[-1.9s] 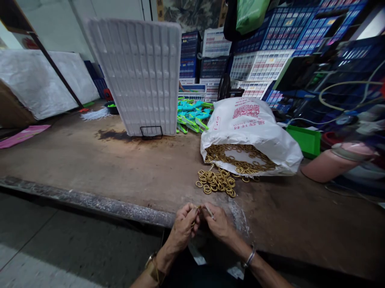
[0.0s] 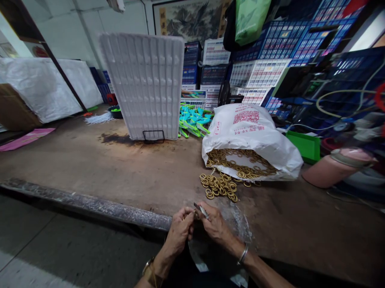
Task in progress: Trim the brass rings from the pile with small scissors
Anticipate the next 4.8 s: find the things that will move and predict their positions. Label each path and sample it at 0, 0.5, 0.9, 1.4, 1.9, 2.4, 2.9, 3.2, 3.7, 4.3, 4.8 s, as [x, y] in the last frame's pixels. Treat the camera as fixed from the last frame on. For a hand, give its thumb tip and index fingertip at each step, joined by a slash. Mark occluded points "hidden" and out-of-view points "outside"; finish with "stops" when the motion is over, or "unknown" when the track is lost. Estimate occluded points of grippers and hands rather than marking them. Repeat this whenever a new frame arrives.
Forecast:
small white-handled trimming blade: [202, 210] [204, 206] [203, 207] [209, 203] [202, 214] [211, 200] [209, 193] [210, 199] [210, 204] [205, 208] [205, 206]
bunch of brass rings: hidden hidden hidden hidden hidden hidden [188, 230] [188, 231] [185, 222] [184, 220] hidden
brass ring: hidden hidden hidden hidden hidden hidden hidden [209, 194] [199, 216] [196, 211] [196, 212]
left hand: [193, 211]/[195, 216] [197, 214]/[198, 220] [197, 213]/[196, 224] [196, 213]/[198, 220] [197, 211]/[194, 220] [194, 215]/[194, 223] [192, 211]/[195, 211] [193, 211]/[193, 219] [198, 215]/[201, 214] [196, 214]/[196, 221] [197, 213]/[196, 221]
right hand: [200, 212]/[198, 215] [198, 208]/[199, 216] [197, 211]/[200, 217] [200, 207]/[201, 215] [209, 221]/[202, 221] [218, 209]/[212, 204] [211, 196]/[212, 194] [210, 201]/[210, 202] [201, 214]/[201, 213] [196, 210]/[198, 217] [197, 209]/[199, 220]

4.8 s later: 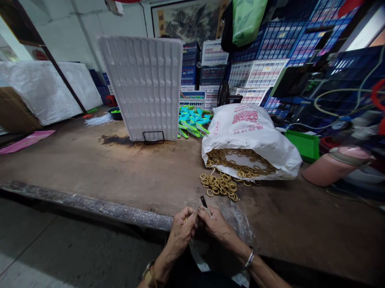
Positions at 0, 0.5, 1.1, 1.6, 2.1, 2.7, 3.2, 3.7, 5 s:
small white-handled trimming blade: [205, 206] [205, 203] [204, 215] [203, 216] [205, 208] [207, 195] [213, 208] [223, 209] [231, 217]
bunch of brass rings: hidden hidden [185, 219] [187, 220] [188, 226] [192, 272] hidden hidden hidden
brass ring: [197, 212] [197, 213] [197, 210] [197, 210] [201, 219] hidden hidden hidden hidden
brass ring: hidden hidden hidden hidden hidden hidden [215, 201] [220, 202] [225, 224]
left hand: [197, 212]/[197, 221] [198, 213]/[197, 221] [198, 211]/[195, 217] [197, 212]/[196, 219] [201, 219]/[199, 228] [205, 253]/[203, 260] unknown
right hand: [197, 208]/[199, 219] [198, 209]/[200, 220] [209, 220]/[203, 221] [213, 222]/[203, 219] [216, 218]/[210, 213] [216, 199]/[212, 197] [224, 215]/[215, 205] [227, 212]/[222, 207] [226, 219]/[225, 225]

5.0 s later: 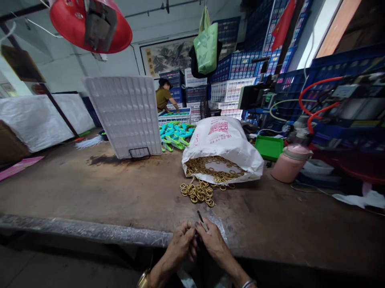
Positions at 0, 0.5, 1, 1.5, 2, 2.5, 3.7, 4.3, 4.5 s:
small white-handled trimming blade: [202, 221] [204, 220] [197, 231] [194, 227] [209, 200] [204, 214] [197, 223] [197, 216] [198, 214]
brass ring: [196, 228] [194, 227] [192, 222] [189, 226] [191, 231] [183, 236] hidden hidden hidden
brass ring: hidden hidden hidden hidden hidden [196, 217] [187, 226] [188, 224] [188, 222]
left hand: [196, 225]/[195, 234] [192, 225]/[192, 234] [192, 222]/[191, 230] [189, 225]/[189, 236] [191, 227]/[192, 229] [185, 218]/[186, 221] [186, 219]/[184, 228] [187, 221]/[190, 231] [185, 220]/[188, 230]
right hand: [197, 223]/[198, 230] [197, 220]/[196, 228] [206, 241]/[195, 232] [206, 233]/[199, 226] [213, 204]/[212, 202] [197, 212]/[198, 216] [188, 220]/[191, 229] [189, 217]/[191, 227] [189, 216]/[191, 227]

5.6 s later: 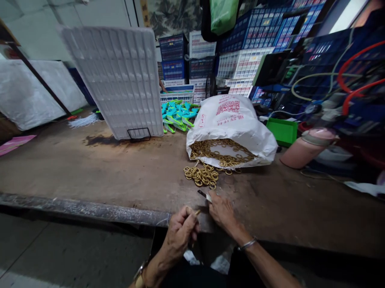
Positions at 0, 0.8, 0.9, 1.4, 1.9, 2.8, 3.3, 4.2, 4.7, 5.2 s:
small white-handled trimming blade: [206, 196] [206, 198] [202, 202] [200, 201] [202, 201] [215, 185] [212, 185] [197, 204] [197, 210] [208, 192]
brass ring: hidden [201, 201] [194, 207] [190, 208] [191, 209] [188, 212] hidden hidden hidden hidden
left hand: [194, 212]/[195, 223] [189, 208]/[190, 210] [189, 206]/[191, 208] [191, 208]/[192, 216] [187, 207]/[189, 217] [187, 211]/[190, 220] [185, 212]/[186, 215] [187, 212]/[189, 218] [186, 209]/[186, 218] [188, 214]/[190, 223]
right hand: [214, 202]/[208, 198] [204, 199]/[202, 201] [198, 203]/[197, 206] [192, 202]/[194, 213] [195, 203]/[196, 211] [217, 190]/[215, 186] [213, 188]/[213, 187] [190, 206]/[191, 212] [197, 213]/[194, 216] [215, 198]/[211, 195]

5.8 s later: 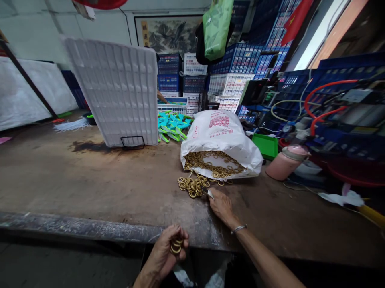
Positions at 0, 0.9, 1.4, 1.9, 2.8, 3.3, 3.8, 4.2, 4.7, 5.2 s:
small white-handled trimming blade: [209, 193] [196, 212] [192, 218] [194, 214] [202, 204] [196, 207] [191, 220] [193, 218] [187, 228] [203, 204]
bunch of brass rings: [176, 246] hidden hidden hidden [177, 246] [173, 242] [170, 235] [172, 239] [175, 245] [178, 251]
brass ring: hidden hidden [196, 207] [196, 207] [196, 207] [195, 211] [181, 226] [183, 228] [181, 228] [184, 233]
left hand: [180, 225]/[182, 234] [186, 223]/[188, 223] [182, 225]/[184, 230] [180, 223]/[181, 234] [180, 223]/[183, 232] [178, 222]/[179, 229] [183, 224]/[181, 236] [181, 225]/[183, 233] [182, 222]/[181, 231] [182, 229]/[184, 239]
right hand: [212, 196]/[209, 197] [186, 226]/[188, 226] [185, 219]/[187, 229] [186, 219]/[185, 225] [204, 207]/[202, 205] [200, 210]/[198, 208] [184, 221]/[185, 227] [185, 220]/[185, 227] [192, 234]/[187, 235] [206, 209]/[203, 208]

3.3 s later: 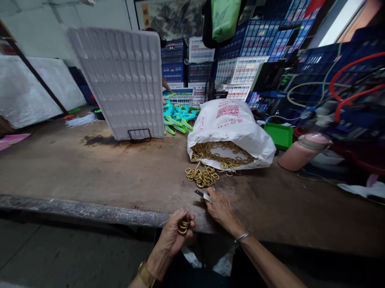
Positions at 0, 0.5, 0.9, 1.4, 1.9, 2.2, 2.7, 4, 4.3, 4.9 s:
small white-handled trimming blade: [204, 196] [200, 208] [201, 206] [195, 215] [211, 193] [211, 188] [206, 199] [200, 212] [194, 217] [203, 201]
bunch of brass rings: [183, 227] [180, 220] [182, 224] [184, 229] [187, 235] [183, 235] [182, 232] hidden hidden [177, 228]
brass ring: [203, 200] [190, 213] [192, 215] [190, 214] [194, 219] hidden hidden hidden hidden hidden
brass ring: [211, 191] [211, 191] [211, 191] [211, 191] [207, 196] [204, 199] [201, 204] [190, 211] [188, 211] [190, 218]
left hand: [186, 209]/[188, 215] [192, 211]/[190, 222] [190, 212]/[192, 219] [191, 209]/[190, 217] [191, 216]/[193, 224] [188, 213]/[191, 217] [187, 211]/[187, 216] [188, 210]/[187, 219] [189, 210]/[188, 217] [189, 217]/[189, 224]
right hand: [208, 199]/[205, 197] [193, 209]/[193, 214] [193, 208]/[193, 214] [201, 221]/[196, 221] [214, 198]/[211, 197] [211, 190]/[213, 187] [202, 200]/[204, 203] [199, 216]/[195, 217] [202, 223]/[193, 218] [208, 210]/[203, 208]

